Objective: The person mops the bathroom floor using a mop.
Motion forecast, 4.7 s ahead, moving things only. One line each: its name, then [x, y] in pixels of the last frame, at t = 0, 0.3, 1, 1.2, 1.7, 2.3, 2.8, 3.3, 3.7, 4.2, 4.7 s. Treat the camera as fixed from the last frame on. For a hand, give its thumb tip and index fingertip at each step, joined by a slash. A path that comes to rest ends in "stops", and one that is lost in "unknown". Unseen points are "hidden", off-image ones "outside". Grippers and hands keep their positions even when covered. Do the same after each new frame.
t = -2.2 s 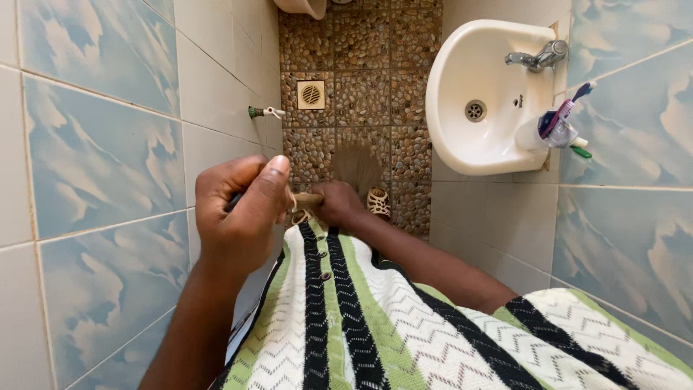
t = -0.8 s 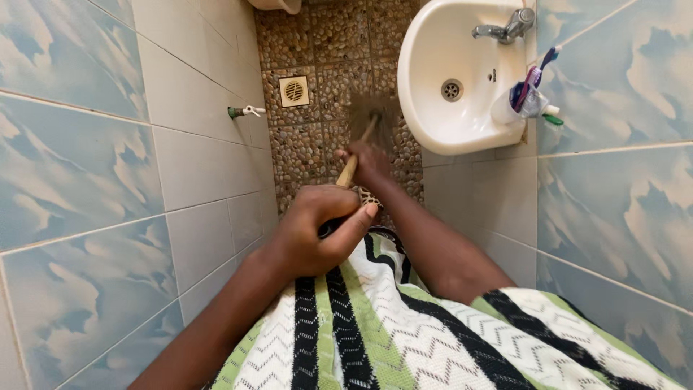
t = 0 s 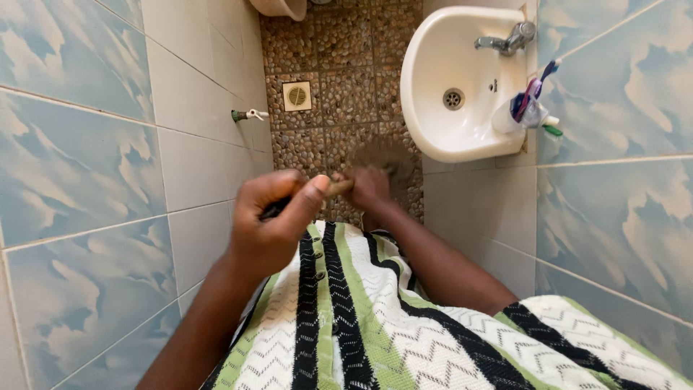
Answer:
string mop with wooden handle: [386, 165] [387, 131] [404, 182] [388, 156] [375, 154] [358, 98] [321, 145] [322, 96] [316, 100] [324, 117] [336, 46]
left hand: [320, 185]/[304, 218] [358, 205]/[336, 231] [338, 172]/[324, 206] [358, 210]/[339, 236] [325, 190]/[313, 225] [375, 206]/[359, 220] [305, 193]/[294, 223] [330, 195]/[308, 214] [298, 193]/[292, 222] [268, 180]/[256, 208] [351, 140]/[340, 161]
right hand: [333, 178]/[343, 188] [350, 157]/[362, 163] [353, 200]/[356, 202] [346, 171]/[354, 175] [329, 188]/[336, 183] [343, 153]/[356, 140] [300, 177]/[306, 180] [308, 161]/[314, 156] [298, 168]/[301, 169] [286, 180]/[301, 175] [321, 134]/[326, 119]

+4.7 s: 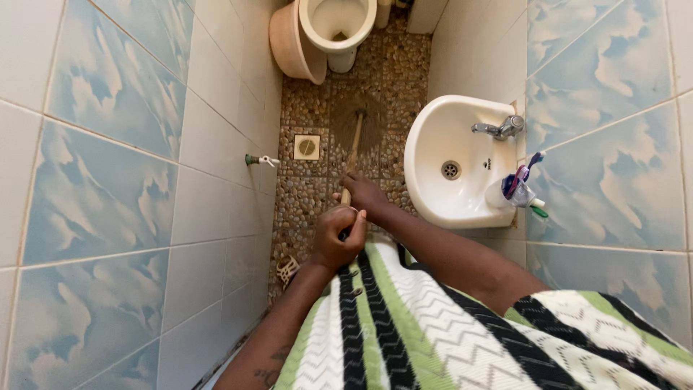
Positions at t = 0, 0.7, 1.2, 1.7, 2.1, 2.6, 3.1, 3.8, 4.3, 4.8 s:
string mop with wooden handle: [358, 126] [328, 112] [305, 80] [296, 82] [340, 47] [367, 33] [378, 41] [357, 43] [278, 57] [305, 69]
left hand: [364, 214]/[351, 231] [296, 193]/[288, 212] [285, 147]/[275, 166] [227, 100]/[215, 122] [310, 74]/[303, 98] [319, 69]/[320, 87] [353, 66]/[350, 81] [351, 92]/[330, 106] [284, 122]/[269, 135] [228, 82]/[231, 113]
right hand: [334, 195]/[340, 181] [292, 188]/[305, 193] [285, 152]/[291, 150] [260, 154]/[268, 150] [307, 112]/[316, 111] [319, 104]/[328, 107] [336, 93]/[346, 106] [328, 104]/[340, 112] [267, 133]/[278, 136] [269, 128]/[276, 129]

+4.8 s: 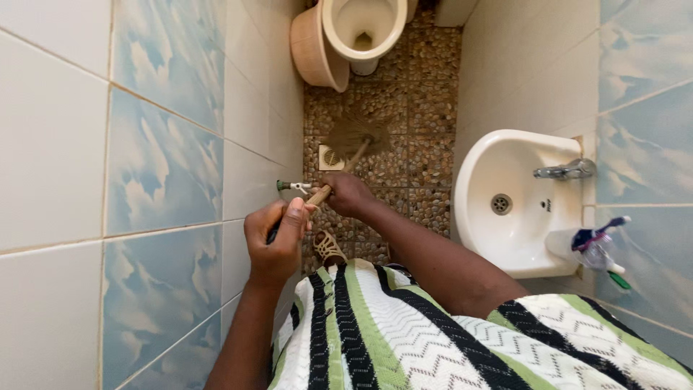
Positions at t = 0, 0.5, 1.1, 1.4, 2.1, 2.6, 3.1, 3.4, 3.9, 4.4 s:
string mop with wooden handle: [362, 147] [418, 155] [361, 172] [365, 169] [370, 174] [389, 138] [438, 133] [441, 147] [381, 138] [419, 96]
left hand: [297, 201]/[300, 232] [330, 206]/[339, 224] [302, 240]/[305, 270] [348, 243]/[338, 267] [323, 209]/[311, 243] [390, 206]/[377, 232] [396, 177]/[380, 201] [356, 179]/[361, 196] [321, 207]/[312, 236] [403, 156]/[389, 174]
right hand: [314, 193]/[321, 191] [356, 197]/[359, 200] [305, 227]/[320, 231] [321, 216]/[332, 216] [318, 215]/[324, 216] [349, 181]/[359, 188] [380, 168]/[389, 175] [369, 180]/[375, 187] [315, 194]/[329, 195] [373, 146]/[372, 141]

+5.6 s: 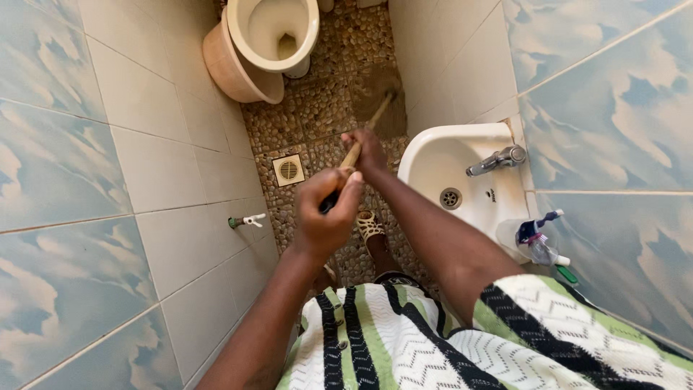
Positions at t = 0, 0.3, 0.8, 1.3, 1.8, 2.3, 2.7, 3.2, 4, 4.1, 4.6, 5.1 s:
string mop with wooden handle: [382, 106] [377, 91] [314, 139] [316, 190] [328, 126] [364, 181] [361, 139] [354, 154] [355, 143] [356, 146] [334, 164] [237, 189]
left hand: [353, 181]/[350, 201] [370, 194]/[356, 215] [310, 232]/[306, 263] [295, 280]/[287, 314] [330, 219]/[315, 250] [309, 242]/[298, 284] [353, 237]/[338, 264] [351, 250]/[334, 281] [350, 232]/[332, 256] [350, 235]/[335, 261] [266, 280]/[256, 313] [254, 305]/[243, 334]
right hand: [357, 129]/[349, 142] [347, 142]/[356, 143] [285, 188]/[300, 195] [282, 227]/[299, 233] [306, 175]/[319, 179] [313, 211]/[330, 219] [326, 180]/[337, 182] [320, 203]/[335, 204] [325, 180]/[337, 183] [332, 183]/[341, 186] [297, 215]/[308, 218] [248, 239]/[258, 235]

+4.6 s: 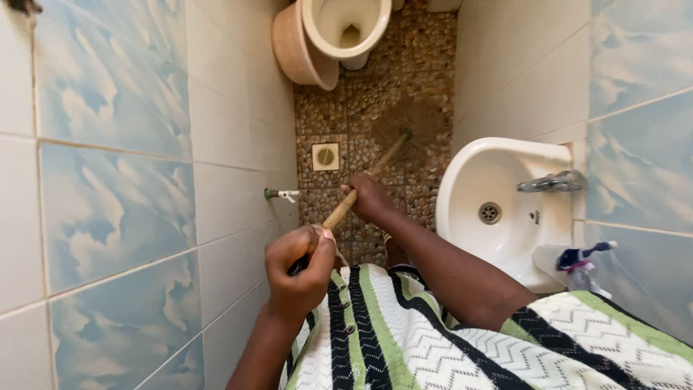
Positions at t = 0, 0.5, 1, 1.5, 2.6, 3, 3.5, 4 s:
string mop with wooden handle: [398, 142] [300, 147] [377, 170] [380, 183] [412, 161] [419, 194] [420, 137] [417, 183]
left hand: [327, 232]/[312, 260] [311, 252]/[298, 276] [311, 202]/[293, 228] [311, 208]/[291, 241] [370, 242]/[354, 271] [359, 211]/[337, 243] [401, 247]/[381, 267] [368, 219]/[349, 249]
right hand: [341, 189]/[350, 194] [290, 202]/[299, 200] [336, 188]/[343, 190] [322, 200]/[328, 203] [353, 194]/[360, 202] [359, 206]/[358, 210] [372, 176]/[374, 180] [356, 206]/[363, 209]

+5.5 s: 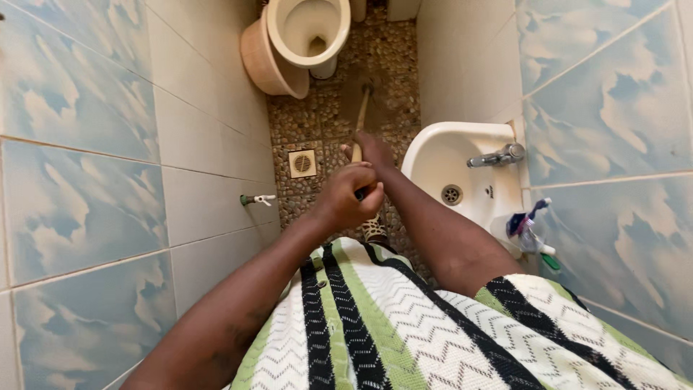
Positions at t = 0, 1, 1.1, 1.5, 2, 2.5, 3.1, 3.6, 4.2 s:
string mop with wooden handle: [365, 101] [332, 102] [327, 111] [321, 156] [315, 133] [310, 124] [352, 167] [326, 151] [241, 170]
left hand: [377, 190]/[361, 200] [342, 199]/[335, 212] [338, 201]/[329, 215] [288, 185]/[282, 209] [302, 185]/[295, 212] [294, 197]/[293, 220] [274, 224]/[289, 236] [262, 245]/[262, 263] [202, 249]/[206, 262]
right hand: [346, 148]/[359, 149] [324, 144]/[319, 151] [314, 153]/[313, 164] [278, 195]/[288, 198] [284, 179]/[294, 181] [283, 183]/[291, 188] [316, 202]/[322, 202] [303, 200]/[307, 197] [236, 212]/[253, 212]

